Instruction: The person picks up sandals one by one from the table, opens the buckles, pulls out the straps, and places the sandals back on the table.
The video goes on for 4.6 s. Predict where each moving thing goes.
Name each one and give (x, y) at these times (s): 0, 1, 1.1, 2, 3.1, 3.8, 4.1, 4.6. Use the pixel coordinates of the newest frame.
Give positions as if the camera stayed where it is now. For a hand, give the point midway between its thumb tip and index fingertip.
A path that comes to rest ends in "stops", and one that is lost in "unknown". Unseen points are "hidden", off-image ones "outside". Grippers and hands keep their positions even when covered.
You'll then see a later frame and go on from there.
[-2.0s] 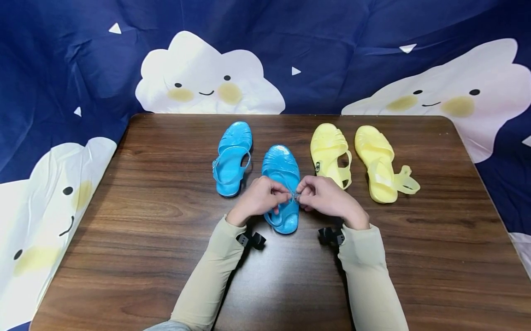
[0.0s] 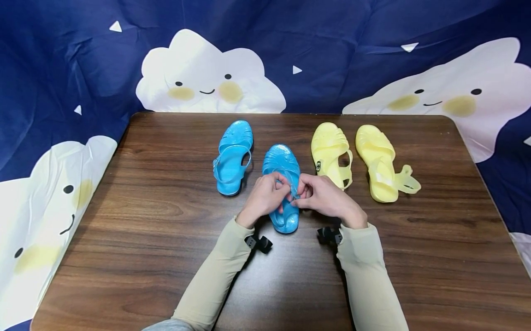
left hand: (295, 186) (293, 183) (294, 183) (293, 181) (293, 188) (290, 181) (282, 175) (276, 181)

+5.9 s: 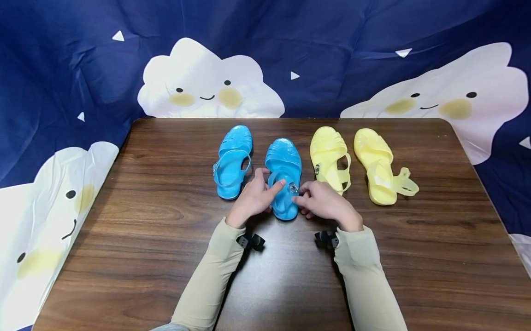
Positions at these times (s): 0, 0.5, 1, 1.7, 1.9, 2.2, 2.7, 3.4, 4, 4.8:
blue jelly sandal: (284, 177) (285, 166) (287, 161) stops
left hand: (283, 176) (281, 169) (285, 170) (285, 170) (284, 170) (276, 165) (225, 147) (223, 160) (226, 165) (229, 163)
right hand: (301, 199) (300, 188) (298, 193) (298, 191) (300, 186) (298, 179) (271, 173) (249, 172) (249, 172) (253, 170)

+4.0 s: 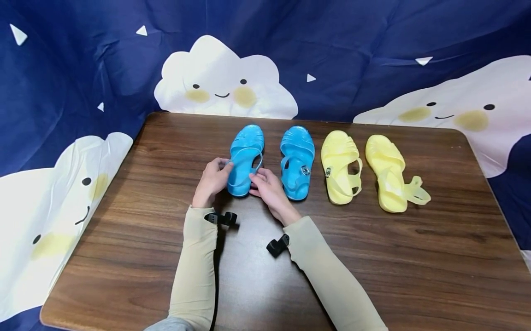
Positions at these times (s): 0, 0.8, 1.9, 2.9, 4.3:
blue jelly sandal: (245, 160) (250, 154) (255, 178) (262, 233) (268, 248)
left hand: (238, 163) (242, 161) (248, 198) (253, 250) (257, 264)
right hand: (260, 171) (265, 170) (275, 199) (278, 253) (288, 270)

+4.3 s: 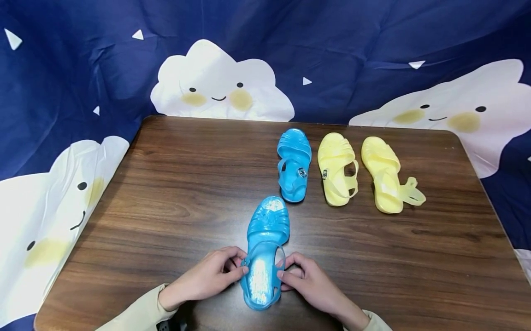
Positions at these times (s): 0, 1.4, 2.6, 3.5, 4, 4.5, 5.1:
left hand: (255, 267) (257, 275) (261, 278) stops
right hand: (286, 272) (254, 275) (265, 273) stops

